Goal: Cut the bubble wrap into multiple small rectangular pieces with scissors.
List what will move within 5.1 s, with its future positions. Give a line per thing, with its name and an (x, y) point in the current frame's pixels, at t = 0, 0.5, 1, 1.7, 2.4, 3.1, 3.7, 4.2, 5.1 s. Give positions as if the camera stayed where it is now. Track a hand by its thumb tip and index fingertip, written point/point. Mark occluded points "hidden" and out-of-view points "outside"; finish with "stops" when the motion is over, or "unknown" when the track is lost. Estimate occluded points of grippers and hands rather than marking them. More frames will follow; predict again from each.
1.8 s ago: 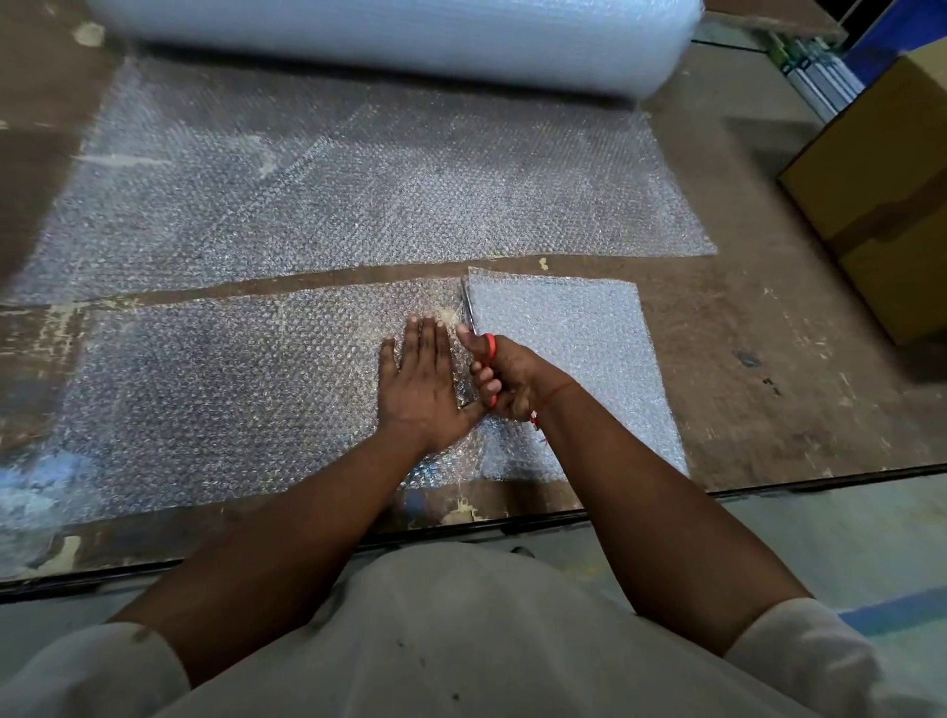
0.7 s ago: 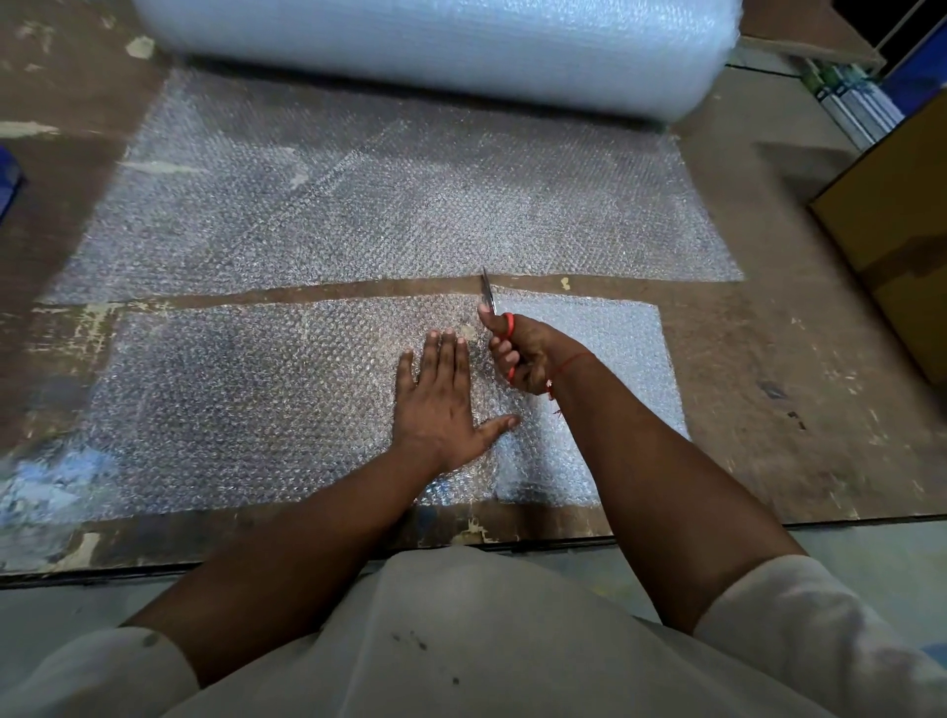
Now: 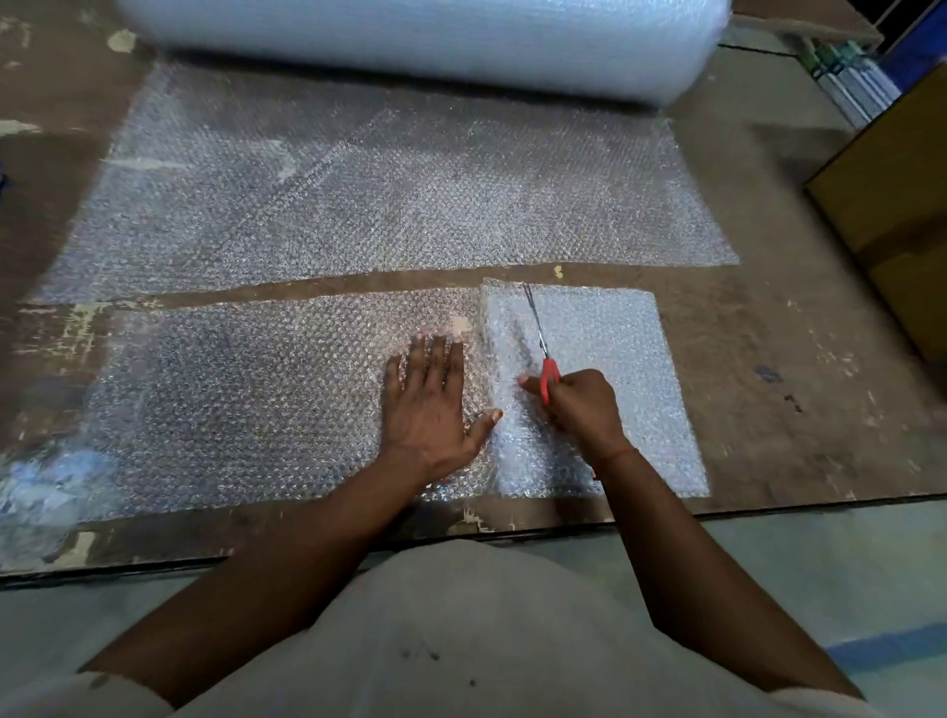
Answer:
red-handled scissors: (546, 363) (584, 365) (573, 378) (458, 363) (413, 416) (350, 503) (316, 638) (316, 621) (308, 585)
wider clear bubble wrap piece: (281, 400) (292, 408) (289, 409) (315, 404) (310, 407) (278, 412) stops
stack of bubble wrap rectangles: (592, 388) (623, 394) (637, 391) stops
left hand: (496, 404)/(452, 338) (502, 416)/(458, 351) (519, 418)/(486, 353) (480, 375)/(478, 371) (214, 454)/(165, 405) (282, 515)/(282, 492) (302, 508)/(305, 504) (298, 494)/(301, 493) (283, 476)/(276, 452)
right hand: (527, 367)/(541, 413) (579, 368)/(581, 410) (542, 400)/(567, 431) (481, 398)/(478, 401) (426, 429)/(431, 431) (308, 549)/(344, 566) (292, 659)/(320, 704) (295, 647)/(315, 696) (277, 596)/(300, 642)

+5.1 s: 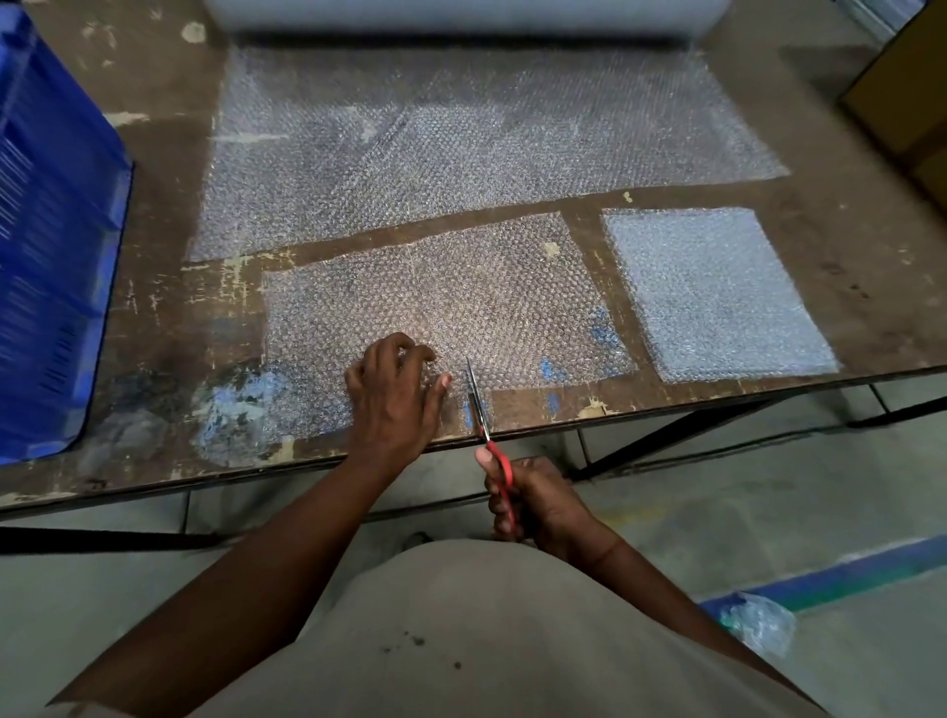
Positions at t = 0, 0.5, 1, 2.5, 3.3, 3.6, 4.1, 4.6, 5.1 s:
red-handled scissors: (491, 447) (490, 445) (492, 438) (489, 414) (480, 388) (477, 385) (471, 367) (471, 356) (473, 349)
left hand: (439, 377)/(427, 360) (442, 379)/(423, 352) (444, 378)/(427, 353) (456, 391)/(452, 385) (449, 388)/(447, 388) (448, 390)/(446, 385) (449, 389)/(444, 383) (449, 388)/(446, 381) (450, 359)/(428, 335)
right hand: (469, 457)/(494, 492) (466, 461)/(493, 492) (472, 448)/(504, 486) (477, 414)/(503, 454) (466, 384)/(492, 425) (459, 385)/(489, 419) (456, 365)/(482, 401) (454, 351)/(483, 389) (461, 337)/(487, 381)

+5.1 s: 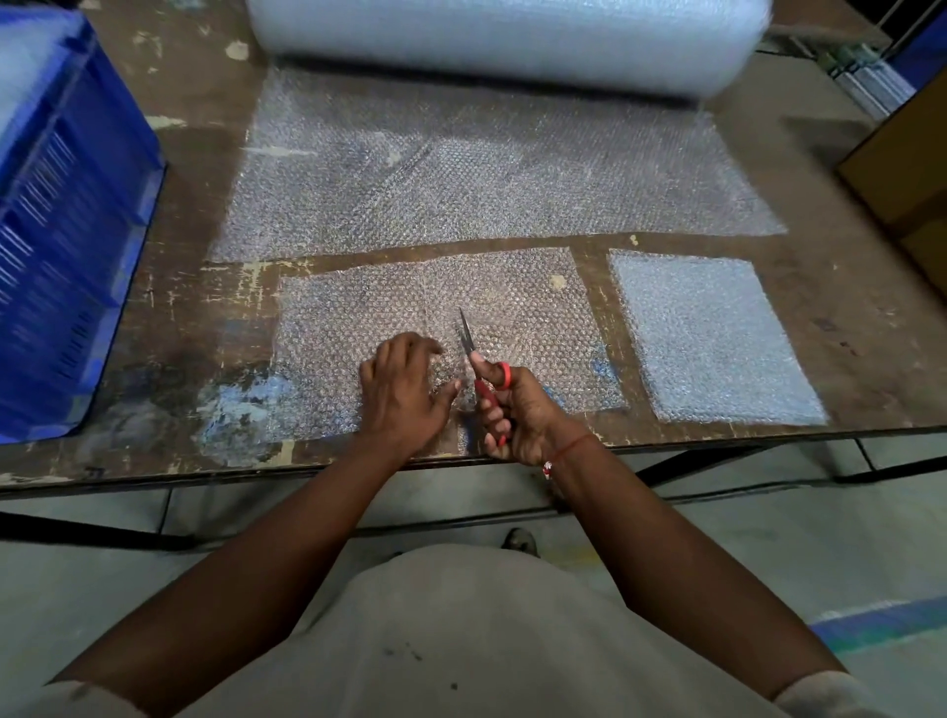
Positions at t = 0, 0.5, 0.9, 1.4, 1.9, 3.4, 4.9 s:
red-handled scissors: (479, 370) (479, 367) (470, 356) (466, 338) (462, 328) (454, 289) (482, 250)
wider clear bubble wrap piece: (435, 340) (435, 343) (432, 343) (434, 342) (435, 344) (393, 352) (369, 356)
left hand: (454, 378)/(436, 353) (474, 370)/(417, 307) (470, 369)/(417, 311) (470, 367)/(417, 311) (471, 375)/(417, 314) (478, 369)/(418, 311) (479, 368)/(419, 310)
right hand: (468, 358)/(490, 403) (467, 357)/(488, 401) (454, 349)/(479, 387) (450, 326)/(474, 364) (447, 319)/(472, 352) (434, 287)/(465, 308) (466, 238)/(484, 273)

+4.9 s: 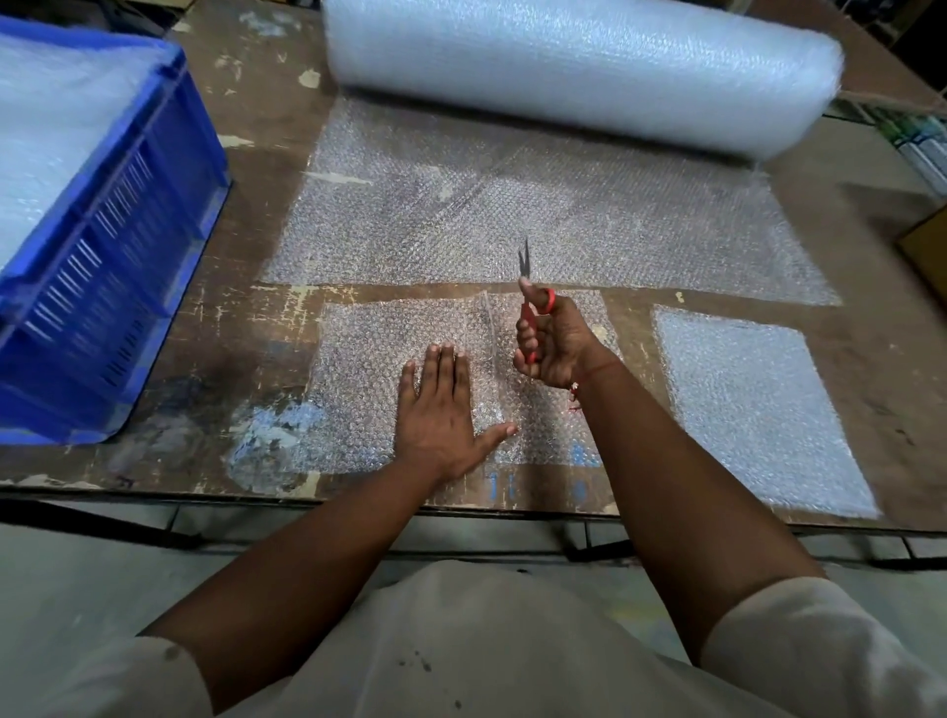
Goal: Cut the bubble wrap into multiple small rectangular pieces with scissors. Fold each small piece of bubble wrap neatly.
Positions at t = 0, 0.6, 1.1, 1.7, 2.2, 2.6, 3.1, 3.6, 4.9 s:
red-handled scissors: (530, 301) (575, 350) (515, 352) (606, 355) (815, 365) outside outside outside hidden
wider clear bubble wrap piece: (400, 385) (381, 386) (364, 382) (364, 382) (364, 382) hidden hidden hidden (387, 384)
left hand: (513, 418)/(458, 351) (493, 422)/(443, 352) (531, 358)/(531, 361) (615, 365)/(615, 366) (842, 387)/(800, 321) (937, 412)/(926, 342) outside/(942, 351) (931, 413)/(910, 351) (381, 468)/(371, 398)
right hand: (515, 287)/(529, 323) (547, 348)/(552, 373) (518, 387)/(511, 413) (606, 409)/(608, 425) (826, 390)/(807, 383) outside outside outside (415, 465)/(414, 411)

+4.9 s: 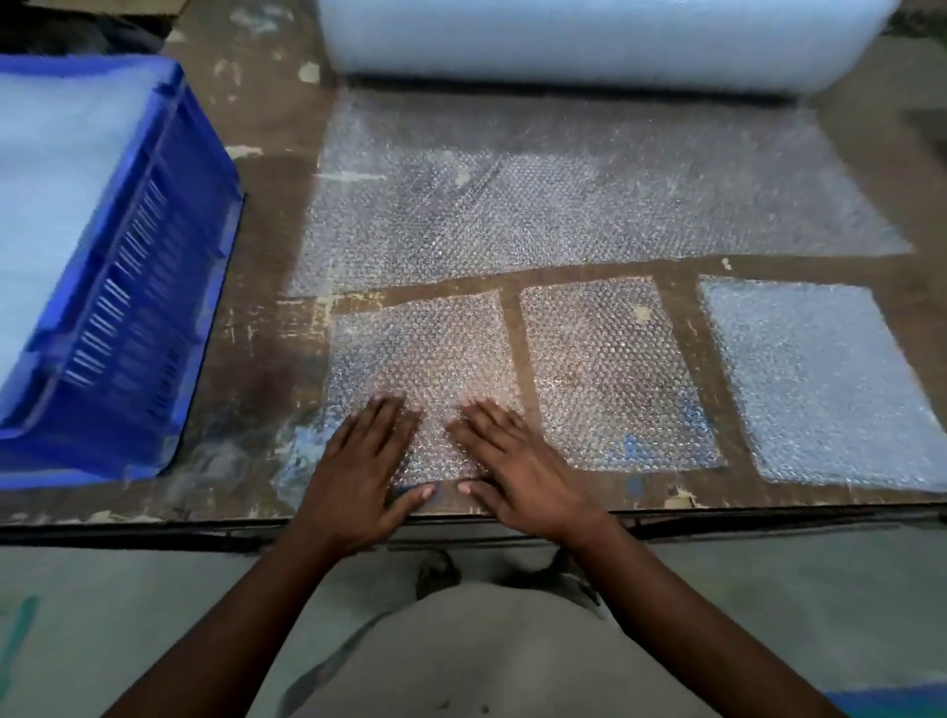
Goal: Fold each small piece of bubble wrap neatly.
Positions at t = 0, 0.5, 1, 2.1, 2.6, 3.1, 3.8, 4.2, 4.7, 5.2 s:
wider clear bubble wrap piece: (422, 385) (422, 388) (419, 386) (416, 381) (421, 363) (422, 357) (421, 359) (423, 360) (369, 391) (347, 396)
left hand: (427, 479)/(409, 407) (421, 479)/(424, 431) (424, 489)/(415, 450) (327, 384)/(327, 410) (338, 345)/(326, 360) (339, 351)/(316, 344) (435, 367)/(402, 319) (399, 368)/(357, 326) (373, 393)/(333, 346) (498, 395)/(475, 333)
right hand: (462, 474)/(455, 418) (466, 455)/(460, 442) (453, 456)/(452, 441) (496, 367)/(497, 334) (496, 329)/(497, 305) (491, 312)/(494, 291) (442, 361)/(444, 315) (446, 349)/(473, 302) (391, 385)/(423, 333) (536, 370)/(579, 323)

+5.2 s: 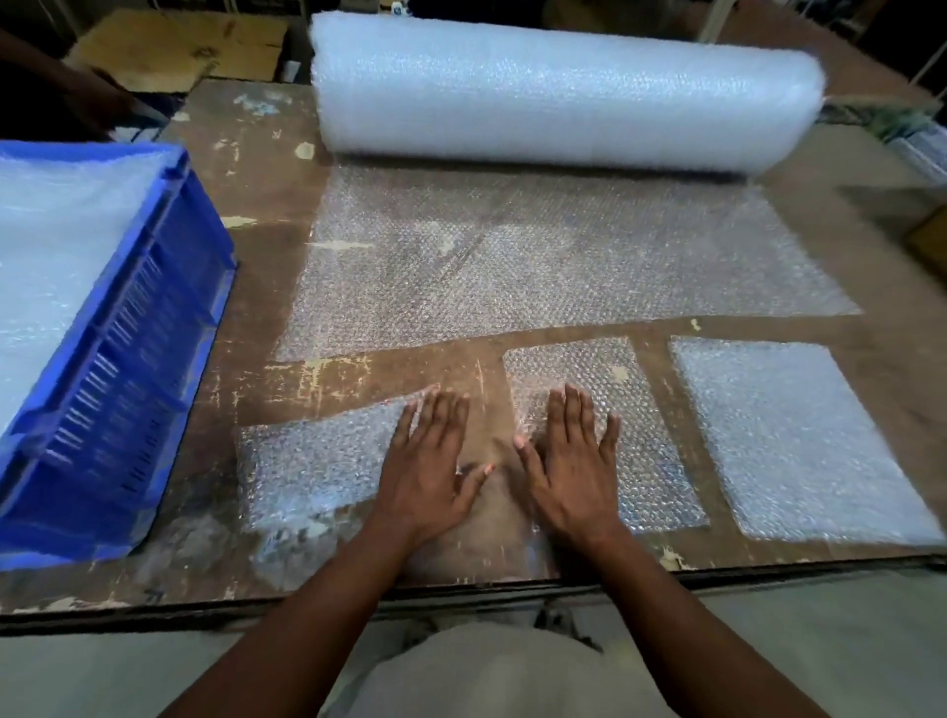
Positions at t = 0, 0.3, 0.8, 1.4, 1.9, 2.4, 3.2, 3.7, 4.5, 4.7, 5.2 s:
narrower clear bubble wrap piece: (599, 429) (584, 427) (588, 425) (574, 452) (568, 429) (554, 423) (567, 423) (567, 425) (568, 424) (568, 430) (470, 409)
left hand: (484, 459)/(461, 398) (580, 535)/(574, 497) (571, 518)/(573, 478) (549, 518)/(551, 506) (518, 411)/(509, 415) (512, 415)/(476, 374) (580, 435)/(528, 384) (576, 438)/(531, 389) (549, 438)/(556, 403) (562, 449)/(561, 418) (434, 445)/(451, 412)
right hand: (521, 434)/(561, 386) (618, 519)/(630, 459) (625, 498)/(621, 486) (673, 516)/(674, 498) (624, 399)/(632, 367) (606, 401)/(627, 359) (597, 417)/(603, 372) (595, 412)/(612, 360) (601, 469)/(601, 430) (612, 477)/(591, 425) (522, 443)/(496, 400)

